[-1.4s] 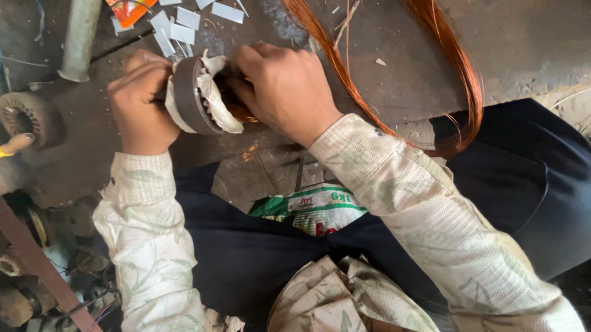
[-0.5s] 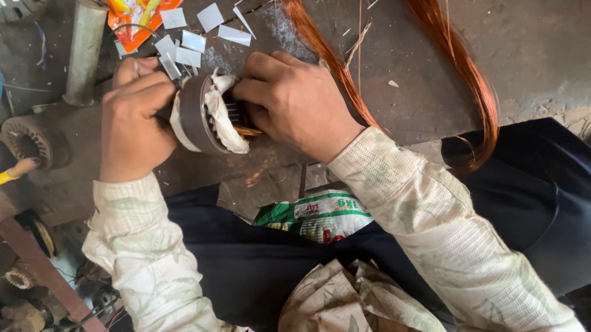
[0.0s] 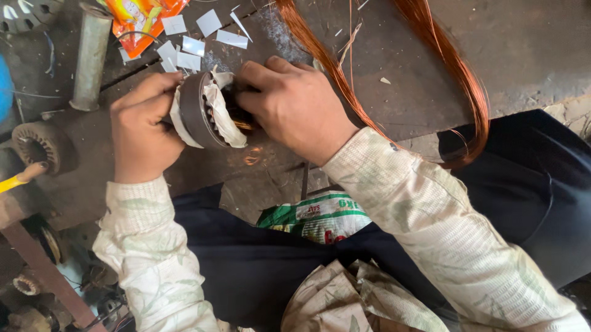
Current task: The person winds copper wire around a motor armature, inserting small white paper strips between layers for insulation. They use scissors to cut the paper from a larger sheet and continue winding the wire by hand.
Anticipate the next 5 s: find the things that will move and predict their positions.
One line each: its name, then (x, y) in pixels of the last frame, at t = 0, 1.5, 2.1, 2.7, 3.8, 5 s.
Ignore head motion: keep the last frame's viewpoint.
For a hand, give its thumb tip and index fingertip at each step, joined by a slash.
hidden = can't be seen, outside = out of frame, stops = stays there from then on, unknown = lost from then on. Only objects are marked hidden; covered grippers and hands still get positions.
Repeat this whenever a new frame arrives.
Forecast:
motor stator with copper windings and white insulation: (210, 110) (231, 128) (228, 127) (229, 126) (235, 130) (238, 133)
left hand: (195, 106)/(186, 93) (214, 122)/(210, 109) (208, 113)/(209, 102) (209, 112)/(207, 107) (217, 120)/(213, 116) (237, 125)/(243, 90)
right hand: (251, 111)/(249, 104) (273, 128)/(266, 117) (269, 126)/(267, 113) (261, 106)/(279, 103) (270, 112)/(282, 101) (260, 116)/(271, 108)

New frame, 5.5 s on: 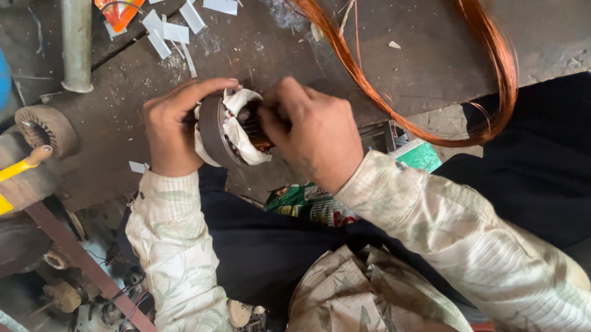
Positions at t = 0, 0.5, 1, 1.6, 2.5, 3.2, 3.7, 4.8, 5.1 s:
motor stator with copper windings and white insulation: (230, 127) (230, 127) (231, 125) (234, 129) (233, 124) (229, 117) (224, 105) (224, 112) (221, 111)
left hand: (226, 108)/(231, 78) (228, 116)/(231, 77) (224, 114)/(230, 69) (225, 117)/(228, 67) (228, 112)/(221, 73) (225, 105)/(223, 73) (206, 92)/(203, 65) (218, 81)/(208, 73) (214, 77)/(205, 76)
right hand: (266, 111)/(276, 100) (262, 108)/(273, 103) (259, 121)/(270, 100) (264, 109)/(272, 90) (263, 109)/(274, 103) (264, 93)/(270, 74) (261, 98)/(250, 76) (256, 97)/(262, 86) (253, 88)/(262, 81)

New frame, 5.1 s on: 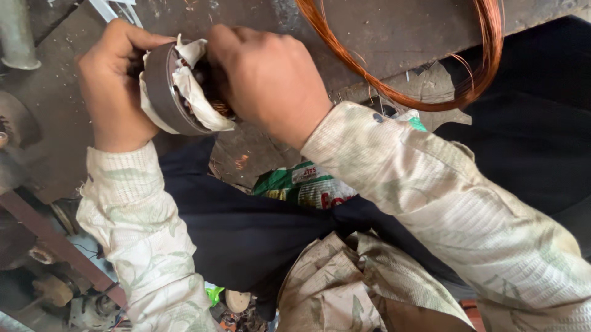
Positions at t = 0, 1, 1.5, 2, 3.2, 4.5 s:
motor stator with copper windings and white insulation: (184, 88) (184, 81) (188, 79) (189, 78) (158, 103) (148, 164)
left hand: (173, 50)/(162, 48) (172, 66)/(163, 44) (177, 66)/(168, 42) (176, 60)/(169, 34) (145, 86)/(127, 55) (134, 121)/(101, 87)
right hand: (217, 60)/(226, 51) (222, 54)/(243, 48) (221, 48)/(252, 46) (219, 48)/(240, 43) outside unknown

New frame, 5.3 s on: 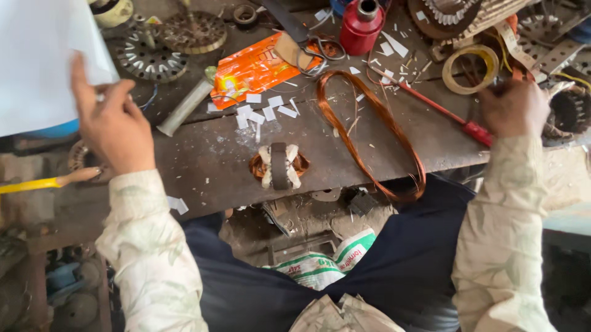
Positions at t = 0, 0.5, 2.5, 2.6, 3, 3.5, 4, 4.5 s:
large white insulation paper sheet: (42, 60) (89, 40) (166, 82) (170, 83) (149, 104) (113, 188) (254, 89) (224, 90)
large metal scissors: (297, 35) (297, 35) hidden hidden (323, 197) (267, 130) (328, 113) (336, 175)
left hand: (132, 106)/(131, 92) (116, 91)/(103, 82) (184, 130)/(183, 118) (188, 134)/(177, 116) (156, 138)/(128, 120) (201, 176)/(173, 157) (217, 151)/(208, 157) (214, 140)/(193, 119)
right hand: (482, 94)/(494, 95) (523, 124)/(525, 119) unknown

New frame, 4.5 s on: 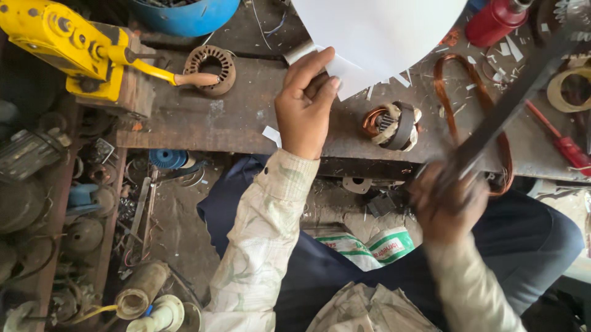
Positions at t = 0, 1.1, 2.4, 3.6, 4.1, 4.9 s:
large white insulation paper sheet: (379, 32) (351, 85) (343, 93) (340, 88) (339, 85) (335, 83)
large metal scissors: (476, 148) (330, 183) (320, 172) (307, 129) (305, 123) (343, 174)
long white paper strip: hidden hidden hidden (278, 105) (279, 106) (252, 78)
left hand: (338, 81)/(331, 52) (297, 130)/(292, 101) (291, 108)/(278, 78) (283, 113)/(265, 80) (284, 113)/(267, 78) (276, 96)/(262, 92)
right hand: (471, 178)/(439, 165) (325, 208)/(320, 193) (312, 191)/(310, 178) (308, 146)/(307, 151) (301, 138)/(297, 143) (335, 204)/(333, 180)

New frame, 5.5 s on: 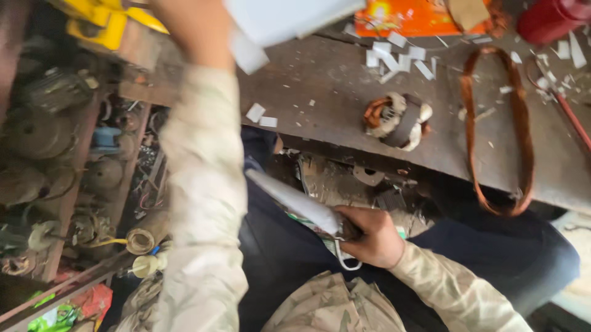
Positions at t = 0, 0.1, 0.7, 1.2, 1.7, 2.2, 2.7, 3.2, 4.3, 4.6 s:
large metal scissors: (331, 224) (329, 228) (336, 213) (464, 158) outside (562, 146) (410, 176) (408, 161) (355, 138) (346, 130)
long white paper strip: hidden hidden hidden (359, 47) (437, 66) (446, 62) (393, 22) (447, 25) (387, 30) (382, 33)
right hand: (339, 240)/(335, 209) (339, 242)/(333, 211) (337, 232)/(342, 200) (432, 179)/(454, 151) (555, 145)/(569, 127) (525, 149)/(540, 132) (402, 201)/(389, 181) (396, 188)/(387, 169) (343, 156)/(339, 145) (333, 148)/(332, 137)

